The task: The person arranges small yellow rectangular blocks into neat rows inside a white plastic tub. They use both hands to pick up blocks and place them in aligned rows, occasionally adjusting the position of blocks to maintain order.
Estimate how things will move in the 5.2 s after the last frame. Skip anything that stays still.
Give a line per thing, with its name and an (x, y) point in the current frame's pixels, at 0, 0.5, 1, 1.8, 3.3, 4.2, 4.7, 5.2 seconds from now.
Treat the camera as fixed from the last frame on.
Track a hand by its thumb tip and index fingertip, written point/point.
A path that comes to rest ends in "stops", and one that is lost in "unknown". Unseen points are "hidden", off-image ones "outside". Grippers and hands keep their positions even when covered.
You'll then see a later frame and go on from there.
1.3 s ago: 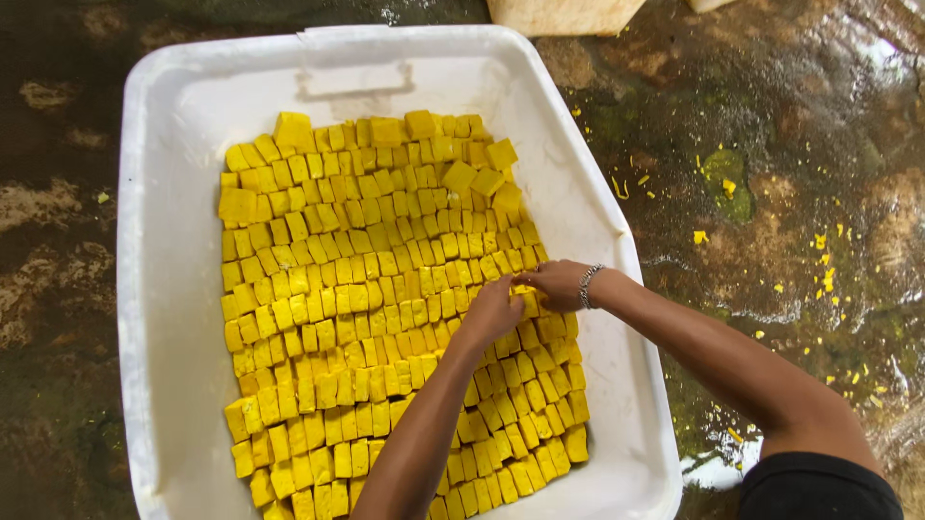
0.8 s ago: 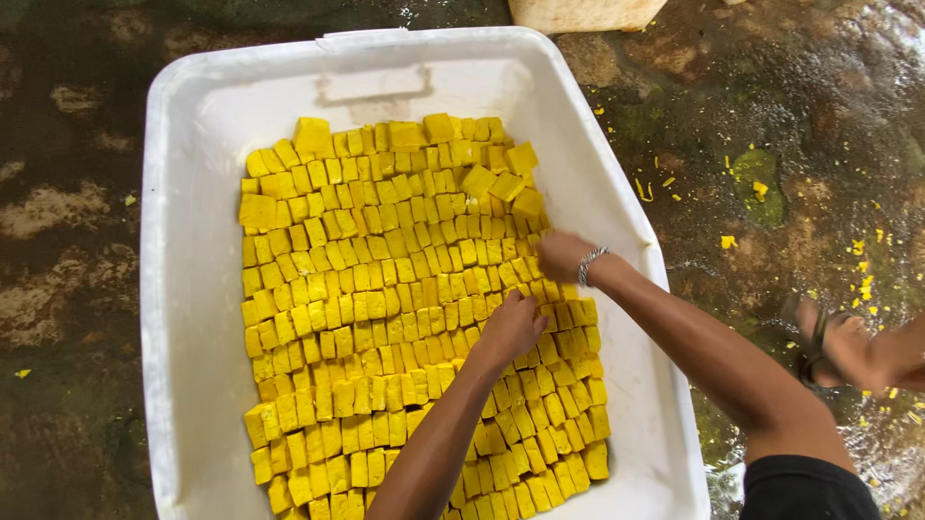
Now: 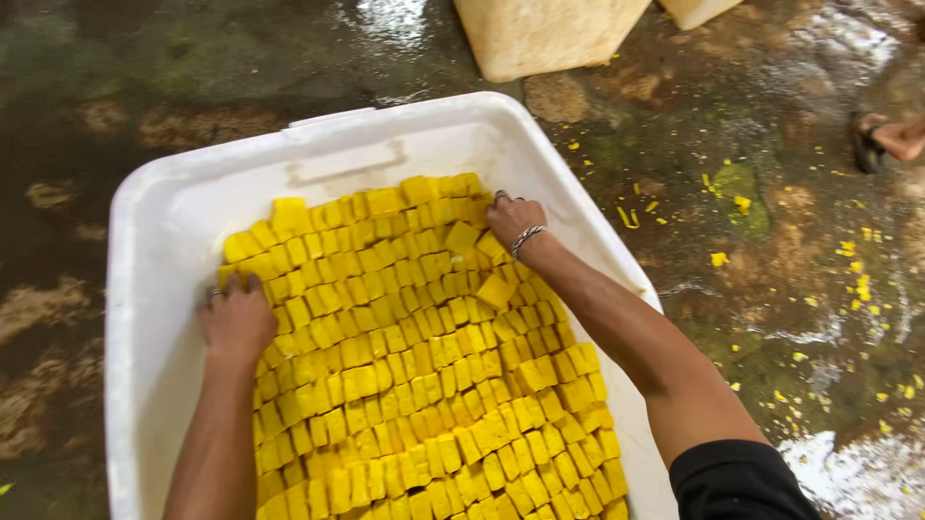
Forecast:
yellow block: (231, 274) (281, 315) (334, 359) (340, 348) (361, 361) hidden hidden hidden
yellow block: (505, 213) (508, 222) (508, 259) (501, 234) (454, 203) hidden hidden hidden
yellow block: (461, 237) (461, 237) (461, 237) (461, 237) (442, 208) hidden hidden hidden
yellow block: (493, 246) (493, 246) (493, 246) (494, 239) (447, 209) hidden hidden hidden
yellow block: (496, 292) (496, 292) (496, 292) (478, 255) hidden hidden hidden hidden
left hand: (264, 299)/(251, 262) (242, 309)/(245, 302) (343, 366)/(327, 347) (347, 361)/(332, 344) (366, 375)/(352, 353) (467, 403)/(456, 385) (464, 388)/(460, 373) (349, 340)/(339, 325)
right hand: (501, 214)/(499, 210) (507, 261)/(511, 240) (507, 268)/(523, 244) (498, 246)/(514, 220) (447, 230)/(447, 184) (490, 405)/(459, 387) (480, 392)/(467, 372) (465, 219)/(486, 193)

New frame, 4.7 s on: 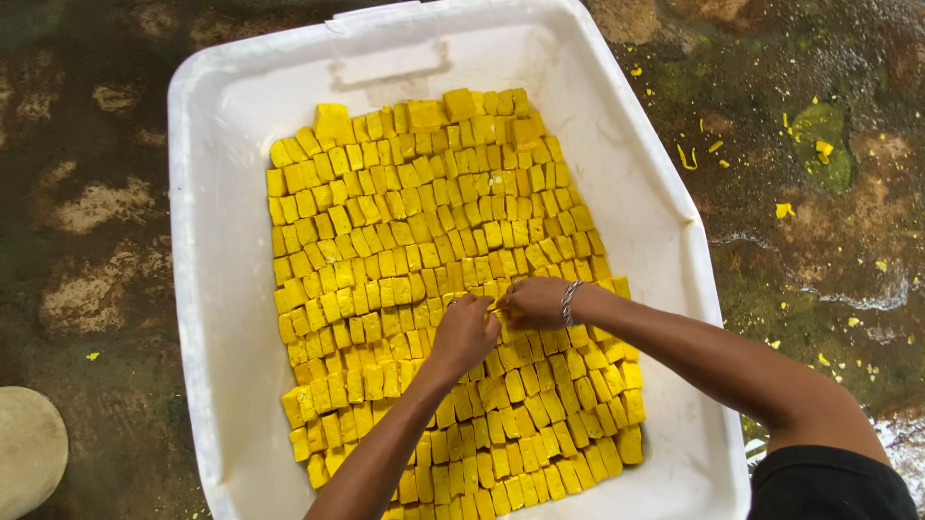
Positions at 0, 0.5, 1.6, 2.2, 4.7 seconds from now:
yellow block: (460, 103) (460, 103) (424, 92) (523, 220) hidden
yellow block: (425, 114) (425, 114) (420, 98) (517, 230) hidden
yellow block: (332, 121) (332, 121) (332, 121) (355, 122) hidden
left hand: (493, 317)/(491, 303) (385, 258)/(376, 243) (321, 223)/(320, 217) (364, 132)/(337, 118) unknown
right hand: (509, 322)/(498, 303) (510, 145)/(536, 118) (418, 103)/(433, 61) (527, 244)/(533, 202) (504, 405)/(489, 391)

